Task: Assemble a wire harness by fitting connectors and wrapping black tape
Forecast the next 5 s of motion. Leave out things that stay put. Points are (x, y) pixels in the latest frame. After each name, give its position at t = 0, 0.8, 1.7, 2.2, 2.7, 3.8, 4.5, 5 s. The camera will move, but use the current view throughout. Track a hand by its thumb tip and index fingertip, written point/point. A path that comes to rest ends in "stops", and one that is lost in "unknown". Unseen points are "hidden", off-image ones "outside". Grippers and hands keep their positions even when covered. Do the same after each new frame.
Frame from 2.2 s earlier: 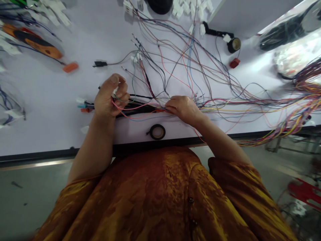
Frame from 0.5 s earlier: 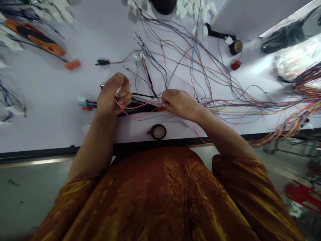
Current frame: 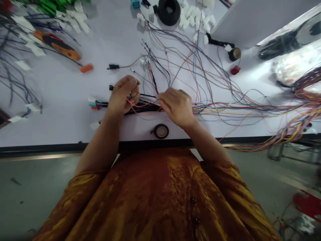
multicolored wire harness with connectors: (160, 108) (160, 105) (150, 103) (145, 100) stops
left hand: (139, 79)/(137, 86) (145, 77)/(140, 88) (110, 61)/(120, 69) (102, 63)/(114, 62) (102, 63)/(115, 62) (114, 69)/(121, 66) (111, 66)/(120, 66) (114, 68)/(122, 66)
right hand: (162, 97)/(160, 99) (176, 89)/(174, 87) (124, 70)/(128, 76) (123, 73)/(128, 79) (128, 74)/(131, 81) (128, 71)/(132, 77) (131, 81)/(135, 88) (133, 77)/(134, 82)

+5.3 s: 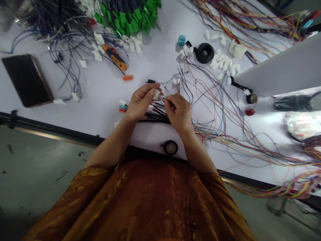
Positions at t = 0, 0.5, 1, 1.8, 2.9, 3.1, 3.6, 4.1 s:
multicolored wire harness with connectors: (169, 119) (169, 120) (169, 120) (171, 121) (176, 121) stops
left hand: (155, 90)/(160, 87) (158, 93)/(162, 89) (161, 95)/(164, 93) (157, 90)/(159, 97) (158, 82)/(159, 101) (161, 85)/(160, 104) (166, 94)/(162, 107) (155, 86)/(159, 92)
right hand: (166, 100)/(164, 105) (166, 99)/(165, 108) (164, 103)/(164, 111) (166, 105)/(164, 108) (178, 107)/(178, 106) (180, 105)/(179, 108) (183, 105)/(186, 105) (177, 93)/(178, 98)

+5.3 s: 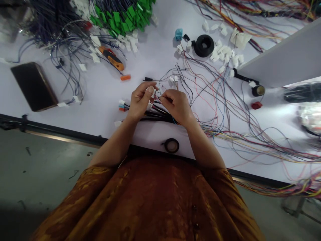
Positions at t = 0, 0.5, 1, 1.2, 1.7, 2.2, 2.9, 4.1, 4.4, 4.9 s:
multicolored wire harness with connectors: (172, 118) (172, 118) (171, 118) (172, 119) (171, 119) (174, 120) (178, 125) stops
left hand: (153, 88)/(157, 85) (153, 87)/(157, 86) (153, 87)/(158, 86) (155, 88)/(159, 87) (158, 92)/(162, 91) (155, 89)/(154, 95) (152, 83)/(153, 78) (147, 81)/(153, 87) (144, 76)/(155, 90) (160, 94)/(159, 103)
right hand: (161, 98)/(164, 104) (166, 94)/(166, 102) (160, 97)/(162, 104) (161, 98)/(162, 104) (160, 98)/(160, 104) (159, 107)/(157, 105) (170, 113)/(172, 99) (178, 88)/(177, 87) (202, 90)/(198, 92) (190, 106)/(187, 106)

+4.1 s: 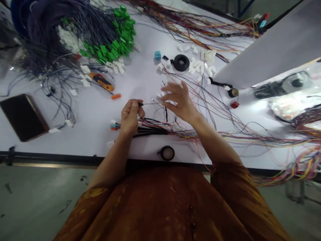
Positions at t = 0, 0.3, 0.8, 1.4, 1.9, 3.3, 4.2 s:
left hand: (136, 99)/(142, 103) (133, 96)/(144, 105) (149, 108)/(149, 116) (150, 110)/(150, 117) (149, 108)/(150, 116) (150, 108)/(150, 114) (150, 105)/(151, 113)
right hand: (163, 101)/(163, 100) (185, 100)/(182, 101) (178, 114)/(176, 114) (193, 118)/(189, 118) (181, 115)/(178, 112) (187, 118)/(184, 116) (196, 117)/(192, 117)

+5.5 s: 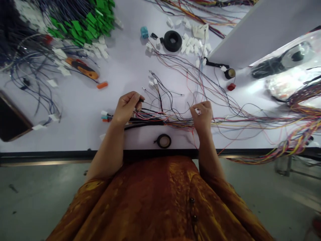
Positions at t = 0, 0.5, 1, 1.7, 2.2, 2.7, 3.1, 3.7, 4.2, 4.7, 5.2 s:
multicolored wire harness with connectors: (165, 120) (161, 120) (157, 120) (157, 120) (156, 120) (155, 121) (154, 121) (158, 122) (161, 123) (157, 125) (155, 121)
left hand: (140, 93)/(143, 100) (132, 87)/(138, 95) (129, 85)/(137, 96) (132, 85)/(139, 96) (134, 88)/(140, 98) (125, 87)/(131, 93) (123, 87)/(124, 86) (120, 85)/(117, 80) (150, 99)/(151, 100) (150, 98)/(147, 107) (147, 97)/(145, 107)
right hand: (192, 107)/(193, 110) (164, 76)/(167, 80) (148, 95)/(149, 99) (146, 97)/(149, 104) (141, 97)/(145, 105) (137, 99)/(137, 104) (132, 108)/(130, 103) (147, 111)/(149, 116) (152, 108)/(152, 114) (124, 87)/(125, 83) (120, 74)/(128, 81)

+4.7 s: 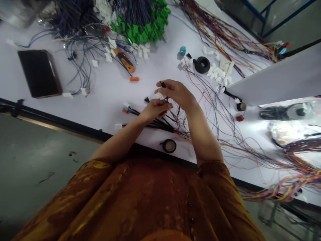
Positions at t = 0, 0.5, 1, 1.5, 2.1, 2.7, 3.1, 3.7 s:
multicolored wire harness with connectors: (173, 129) (172, 125) (172, 125) (174, 125) (175, 127) (176, 124) (177, 124) (182, 126)
black tape roll: (169, 146) (169, 146) (169, 146) (169, 146) (169, 146) (179, 124) (178, 104) (172, 107)
left hand: (175, 104)/(169, 110) (173, 102)/(167, 110) (173, 102)/(166, 111) (174, 104)/(167, 111) (170, 102)/(167, 106) (168, 102)/(162, 107) (170, 102)/(165, 105) (177, 115)/(174, 113)
right hand: (159, 88)/(159, 85) (160, 77)/(161, 84) (160, 78)/(162, 84) (169, 104)/(167, 107) (174, 115)/(171, 114) (182, 122)/(182, 118) (181, 96)/(181, 98) (178, 104)/(180, 106)

